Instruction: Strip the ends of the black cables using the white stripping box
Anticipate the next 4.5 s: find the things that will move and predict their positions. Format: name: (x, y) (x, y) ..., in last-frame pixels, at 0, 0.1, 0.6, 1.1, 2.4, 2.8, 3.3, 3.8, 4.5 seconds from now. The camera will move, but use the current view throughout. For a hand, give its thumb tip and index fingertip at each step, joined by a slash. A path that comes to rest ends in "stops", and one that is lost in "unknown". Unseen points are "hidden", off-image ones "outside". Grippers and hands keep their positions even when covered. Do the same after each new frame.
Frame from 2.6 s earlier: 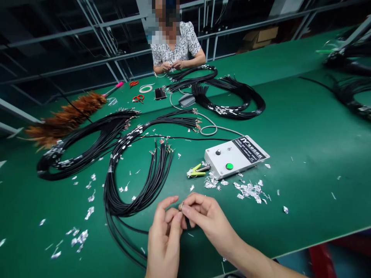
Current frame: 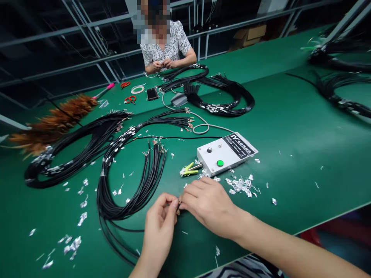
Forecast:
black cable: (133, 230) (132, 231) (134, 227) (135, 215) (137, 213) (119, 216) hidden hidden hidden
left hand: (181, 197)/(178, 207) (180, 197)/(177, 207) (179, 197)/(181, 206) (177, 175)/(176, 180) (175, 174)/(176, 179) (151, 169)/(148, 162) (151, 181)/(151, 180) unknown
right hand: (182, 201)/(186, 204) (184, 196)/(190, 204) (186, 194)/(193, 198) (191, 167)/(194, 171) (228, 172)/(224, 177) (218, 195)/(210, 194) (212, 206)/(203, 206) (208, 208)/(200, 205) (190, 195)/(185, 192)

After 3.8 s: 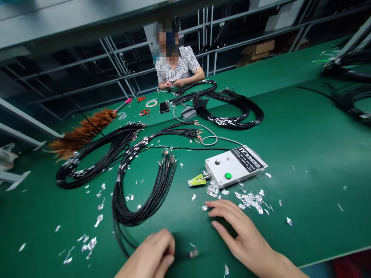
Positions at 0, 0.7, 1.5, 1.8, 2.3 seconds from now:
right hand: (217, 221)/(208, 217) (199, 205)/(194, 202) (191, 206)/(190, 208) (187, 205)/(188, 206) (193, 206)/(192, 208)

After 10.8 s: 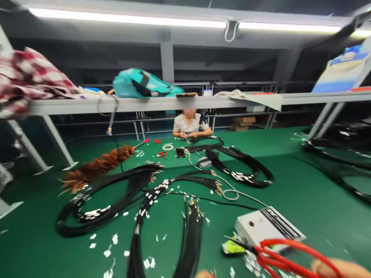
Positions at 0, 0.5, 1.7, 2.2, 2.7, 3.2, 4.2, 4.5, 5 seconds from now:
orange-handled scissors: (170, 152) outside outside outside outside outside outside outside outside

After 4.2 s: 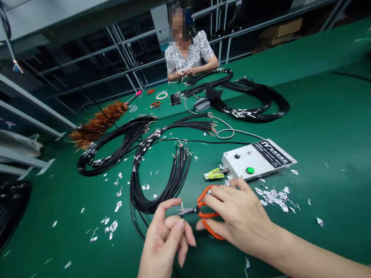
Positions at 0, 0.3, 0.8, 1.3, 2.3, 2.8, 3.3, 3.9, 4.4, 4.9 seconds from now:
black cable: (144, 220) (145, 220) (158, 219) (159, 217) (163, 217) (161, 213) (163, 206) (165, 204) (165, 206) (162, 211)
orange-handled scissors: (206, 212) (208, 213) (273, 208) (283, 210) stops
left hand: (185, 212)/(181, 203) (185, 212)/(180, 204) (206, 208)/(208, 215) (205, 208)/(206, 216) (206, 201)/(208, 210) (200, 184)/(203, 191) (201, 176)/(202, 182) (202, 174)/(204, 180) (203, 174)/(203, 180) (199, 176)/(200, 182)
right hand: (195, 220)/(206, 208) (199, 217)/(209, 210) (278, 211)/(264, 205) (203, 208)/(205, 210) (219, 200)/(217, 199) (218, 178)/(219, 173) (221, 170)/(220, 172) (219, 169)/(218, 171) (250, 164)/(246, 160) (263, 183)/(256, 186)

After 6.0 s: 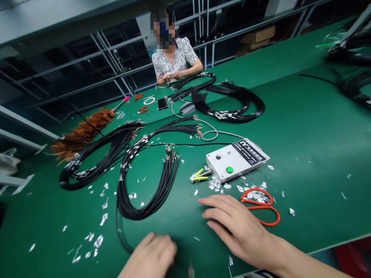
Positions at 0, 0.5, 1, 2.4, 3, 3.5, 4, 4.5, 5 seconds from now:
black cable: (126, 246) (139, 235) (140, 228) (147, 227) (149, 229) (150, 227) (147, 225) (153, 213) (156, 210)
left hand: (169, 238)/(173, 249) (188, 219)/(194, 220) (190, 206)/(194, 212) (195, 203)/(198, 197) (190, 200)/(190, 202) (191, 197)/(189, 200) (186, 190)/(187, 193) (189, 178)/(189, 181) (189, 177)/(189, 180)
right hand: (214, 219)/(204, 219) (194, 208)/(196, 212) (195, 201)/(194, 204) (187, 204)/(194, 206) (195, 200)/(195, 208) (199, 200)/(198, 198) (198, 185)/(200, 181) (202, 172)/(204, 177) (201, 172)/(202, 175)

